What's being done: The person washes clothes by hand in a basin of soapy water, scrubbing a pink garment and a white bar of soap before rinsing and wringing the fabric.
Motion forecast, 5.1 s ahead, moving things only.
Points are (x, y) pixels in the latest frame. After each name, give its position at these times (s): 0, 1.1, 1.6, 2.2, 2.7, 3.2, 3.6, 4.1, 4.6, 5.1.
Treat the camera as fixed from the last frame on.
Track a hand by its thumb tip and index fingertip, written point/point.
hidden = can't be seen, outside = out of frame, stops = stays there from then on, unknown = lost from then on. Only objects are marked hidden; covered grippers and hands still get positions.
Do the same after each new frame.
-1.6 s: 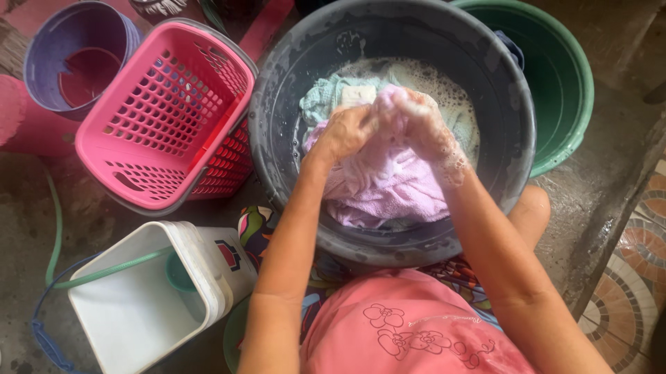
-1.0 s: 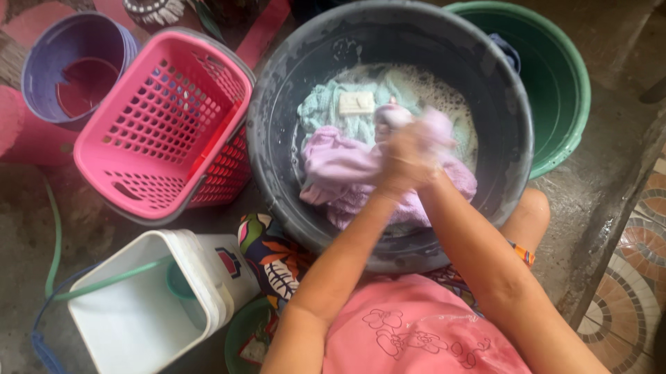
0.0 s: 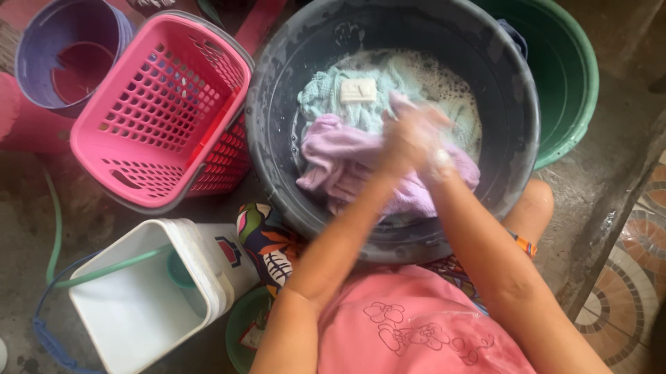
pink towel-like garment: (373, 164) (370, 140) (379, 165) (381, 163) (374, 162) (386, 150) (372, 157) (368, 160) (367, 162) (381, 161)
left hand: (439, 113)/(434, 105) (285, 55)/(291, 50) (413, 93)/(411, 101) (406, 91)/(410, 79) (436, 90)/(427, 107) (369, 77)/(371, 81) (403, 101)/(406, 104) (428, 108)/(423, 107) (435, 111)/(430, 111) (417, 76)/(407, 83)
right hand: (401, 103)/(393, 94) (406, 108)/(404, 107) (388, 109)/(377, 113) (370, 107)/(387, 95) (393, 99)/(383, 99) (396, 123)/(393, 108) (411, 99)/(397, 101) (406, 100)/(401, 97) (406, 96)/(404, 90) (422, 98)/(407, 96)

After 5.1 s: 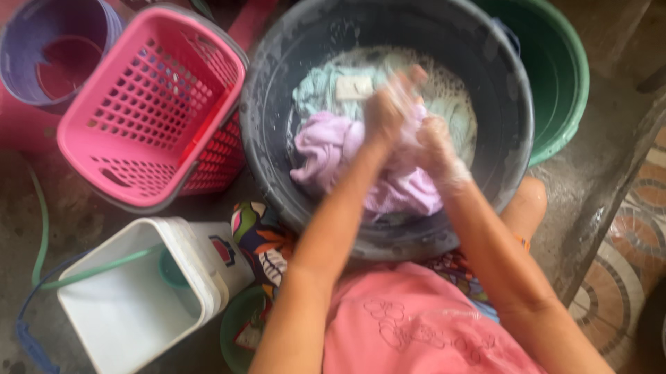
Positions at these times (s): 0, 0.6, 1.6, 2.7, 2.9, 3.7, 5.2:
pink towel-like garment: (377, 164) (402, 155) (361, 165) (378, 170) (379, 161) (377, 172) (367, 167)
left hand: (414, 79)/(404, 86) (371, 142)/(369, 122) (408, 134)/(399, 110) (376, 116)/(368, 110) (350, 106)/(349, 103) (406, 96)/(401, 107) (429, 124)/(428, 112)
right hand: (418, 101)/(403, 99) (469, 71)/(442, 62) (392, 110)/(384, 108) (404, 101)/(393, 102) (402, 102)/(386, 107) (392, 112)/(383, 105) (402, 129)/(402, 127)

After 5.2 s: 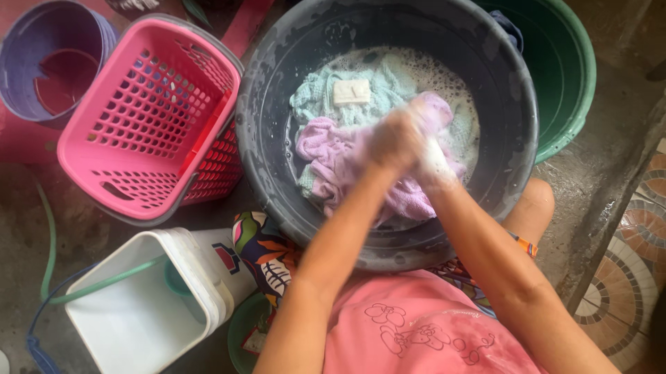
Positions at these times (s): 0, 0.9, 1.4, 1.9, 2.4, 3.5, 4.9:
pink towel-like garment: (364, 161) (369, 162) (383, 164) (369, 129) (381, 166) (359, 164) (374, 144)
left hand: (424, 114)/(423, 103) (429, 125)/(428, 118) (393, 116)/(385, 122) (266, 85)/(284, 77) (423, 107)/(416, 114) (395, 132)/(391, 118) (331, 100)/(315, 111)
right hand: (398, 121)/(398, 119) (412, 111)/(406, 110) (406, 108)/(393, 108) (463, 69)/(424, 80) (413, 113)/(392, 114) (405, 108)/(386, 105) (416, 142)/(411, 131)

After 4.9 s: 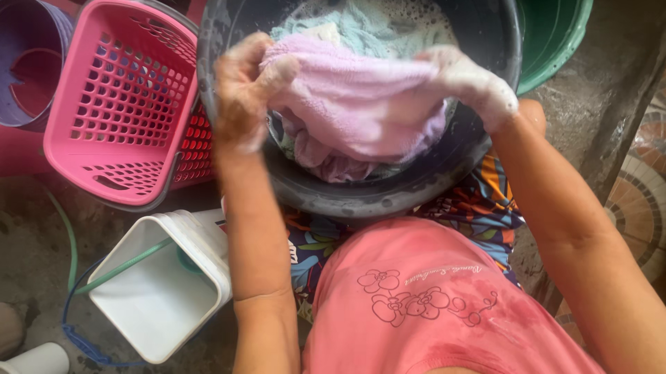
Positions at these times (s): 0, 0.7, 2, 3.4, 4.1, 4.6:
pink towel-like garment: (356, 106) (356, 117) (351, 120) (345, 116) (330, 124) (353, 104)
left hand: (294, 64)/(282, 79) (330, 96)/(321, 73) (550, 340)/(554, 320) (526, 319)/(537, 311) (422, 124)/(428, 111) (369, 45)/(363, 26)
right hand: (404, 97)/(397, 86) (407, 121)/(411, 107) (404, 107)/(413, 88) (418, 108)/(419, 93) (411, 94)/(403, 81) (392, 37)/(377, 40)

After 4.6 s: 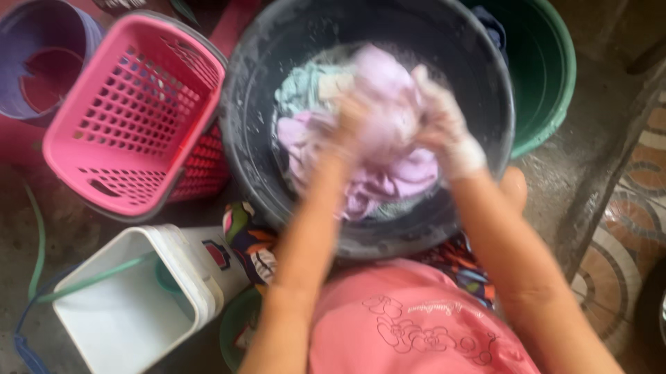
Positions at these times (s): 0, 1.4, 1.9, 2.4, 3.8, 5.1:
pink towel-like garment: (369, 140) (358, 152) (383, 151) (414, 123) (356, 158) (378, 143)
left hand: (392, 92)/(389, 75) (460, 75)/(446, 82) (421, 81)/(419, 50) (378, 146)/(388, 122) (417, 115)/(415, 122) (342, 104)/(348, 106)
right hand: (414, 89)/(399, 88) (403, 96)/(420, 83) (417, 126)/(405, 127) (471, 67)/(455, 73) (400, 102)/(388, 105) (458, 57)/(418, 69)

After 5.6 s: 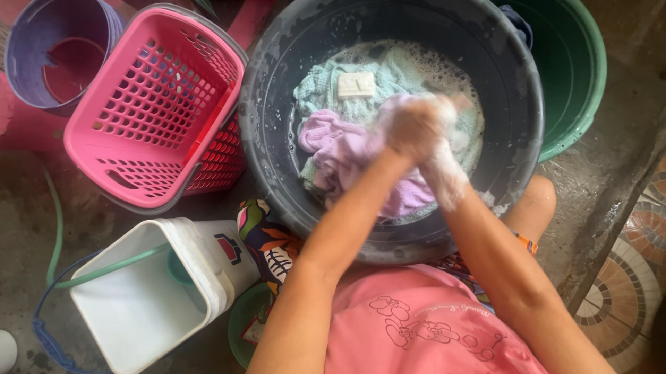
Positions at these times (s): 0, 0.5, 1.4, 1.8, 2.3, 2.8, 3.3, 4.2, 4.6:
pink towel-like garment: (366, 158) (383, 162) (381, 168) (378, 164) (366, 151) (375, 143) (353, 137) (357, 138) (351, 118)
left hand: (452, 98)/(441, 100) (414, 89)/(397, 96) (429, 93)/(435, 89) (389, 86)/(384, 94) (344, 96)/(346, 83) (351, 75)/(357, 66) (262, 72)/(260, 81) (337, 45)/(337, 47) (255, 57)/(253, 58)
right hand: (416, 97)/(409, 113) (427, 93)/(404, 105) (415, 94)/(402, 87) (398, 114)/(383, 107) (398, 131)/(392, 119) (402, 129)/(386, 110) (456, 137)/(438, 122) (383, 148)/(370, 142) (485, 92)/(464, 86)

